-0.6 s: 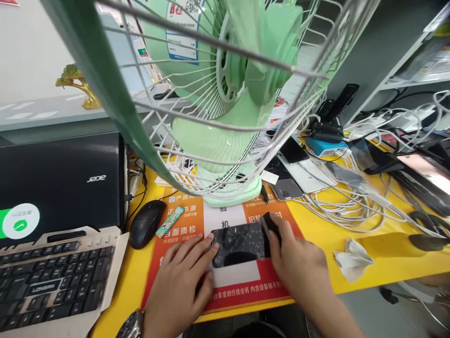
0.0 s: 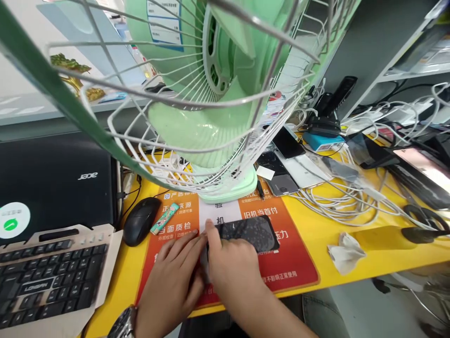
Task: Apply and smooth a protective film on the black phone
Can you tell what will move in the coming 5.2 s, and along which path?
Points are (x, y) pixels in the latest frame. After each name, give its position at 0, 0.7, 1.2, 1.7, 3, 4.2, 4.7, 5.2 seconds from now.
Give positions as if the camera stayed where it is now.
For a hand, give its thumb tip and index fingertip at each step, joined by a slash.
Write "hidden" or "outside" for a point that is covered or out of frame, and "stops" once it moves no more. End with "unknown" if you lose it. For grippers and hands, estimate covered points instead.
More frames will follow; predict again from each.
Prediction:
dark gray scraper card: (207, 240) (255, 221) (242, 218) (267, 216) (297, 212) (303, 217) stops
clear film backing sheet: (246, 234) (246, 234) (246, 234) (246, 234) (258, 236) hidden hidden hidden
left hand: (195, 265)/(210, 239) (195, 267)/(213, 244) (194, 265)/(212, 244) (195, 265)/(212, 245) (253, 255)/(254, 239) (161, 227)/(176, 224) unknown
right hand: (221, 248)/(215, 222) (253, 230)/(255, 213) (247, 232)/(246, 213) (269, 224)/(270, 210) (305, 215)/(303, 203) (282, 236)/(272, 229) outside/(313, 312) unknown

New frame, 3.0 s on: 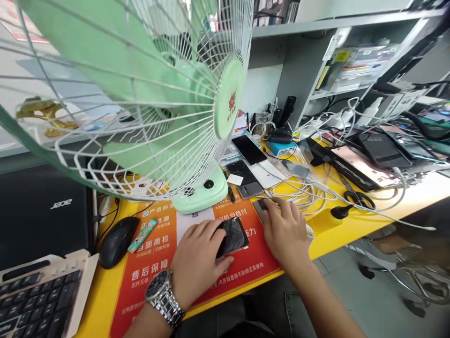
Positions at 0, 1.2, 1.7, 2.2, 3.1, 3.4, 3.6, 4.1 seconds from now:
crumpled white wipe: (309, 232) (309, 232) (309, 232) (309, 232) (289, 224) (209, 235) (208, 235) (230, 225)
left hand: (227, 254)/(226, 238) (135, 237)/(151, 234) unknown
right hand: (267, 210)/(266, 200) (249, 232)/(241, 227) (274, 309)/(253, 280) unknown

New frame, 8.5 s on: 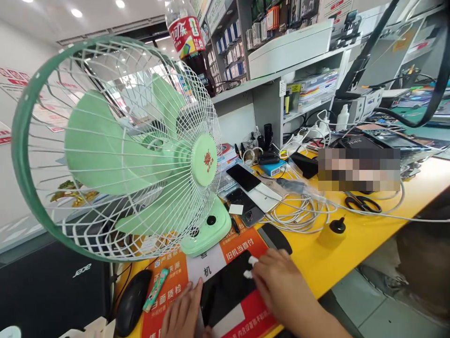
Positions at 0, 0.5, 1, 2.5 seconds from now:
crumpled white wipe: (250, 268) (246, 260) (243, 262) (301, 239)
right hand: (248, 275)/(251, 287) (247, 266)/(248, 274) (246, 274)/(245, 282) (305, 251)/(298, 245)

